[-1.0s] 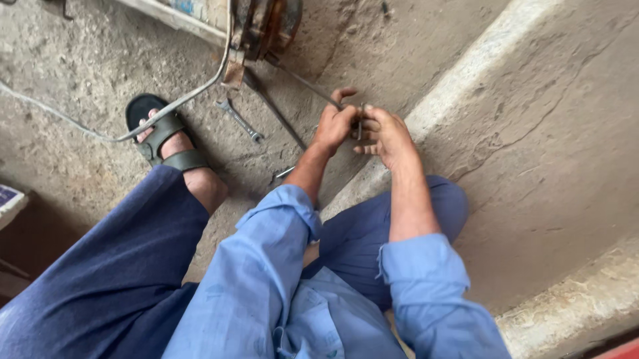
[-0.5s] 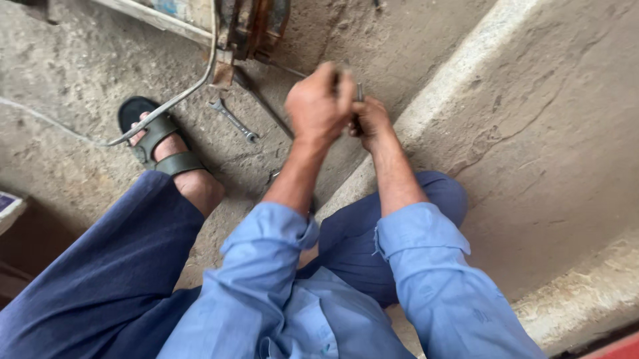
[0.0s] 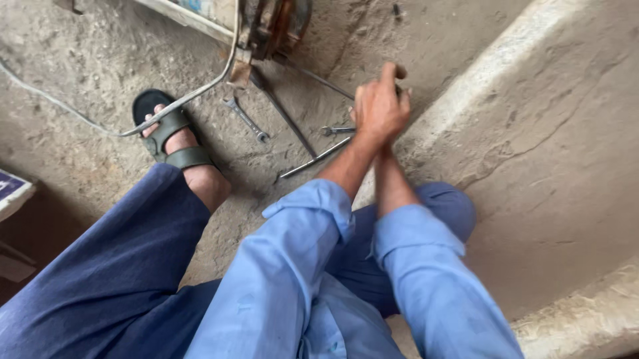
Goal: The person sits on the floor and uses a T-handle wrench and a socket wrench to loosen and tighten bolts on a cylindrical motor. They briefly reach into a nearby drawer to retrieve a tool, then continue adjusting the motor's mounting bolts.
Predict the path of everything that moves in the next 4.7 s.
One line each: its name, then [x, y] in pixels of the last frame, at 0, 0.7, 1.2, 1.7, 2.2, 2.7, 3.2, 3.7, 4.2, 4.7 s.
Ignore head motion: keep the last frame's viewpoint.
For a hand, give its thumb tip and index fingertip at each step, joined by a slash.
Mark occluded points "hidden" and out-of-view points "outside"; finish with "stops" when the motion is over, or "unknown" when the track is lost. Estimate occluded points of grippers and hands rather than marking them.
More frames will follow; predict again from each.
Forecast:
thin T-handle socket wrench: [337, 89] [336, 88] [342, 81] [339, 85] [336, 81] [334, 83] [335, 84] [345, 77] [329, 65] [337, 76]
left hand: [408, 93]/[399, 77] [384, 123]/[382, 118] [389, 109]/[396, 104] [386, 93]/[394, 105] [369, 84]/[382, 97] [366, 85]/[373, 97] [359, 81]/[366, 95] [341, 69]/[344, 76] [300, 67]/[292, 59] [296, 63]/[295, 57]
right hand: [354, 103]/[359, 102] [381, 100]/[378, 89] [387, 92]/[398, 92] [382, 112]/[381, 112] [383, 109]/[375, 100] [371, 109]/[382, 93] [399, 110]/[398, 83] [395, 98]/[409, 77] [325, 73]/[331, 54] [339, 77]/[347, 56]

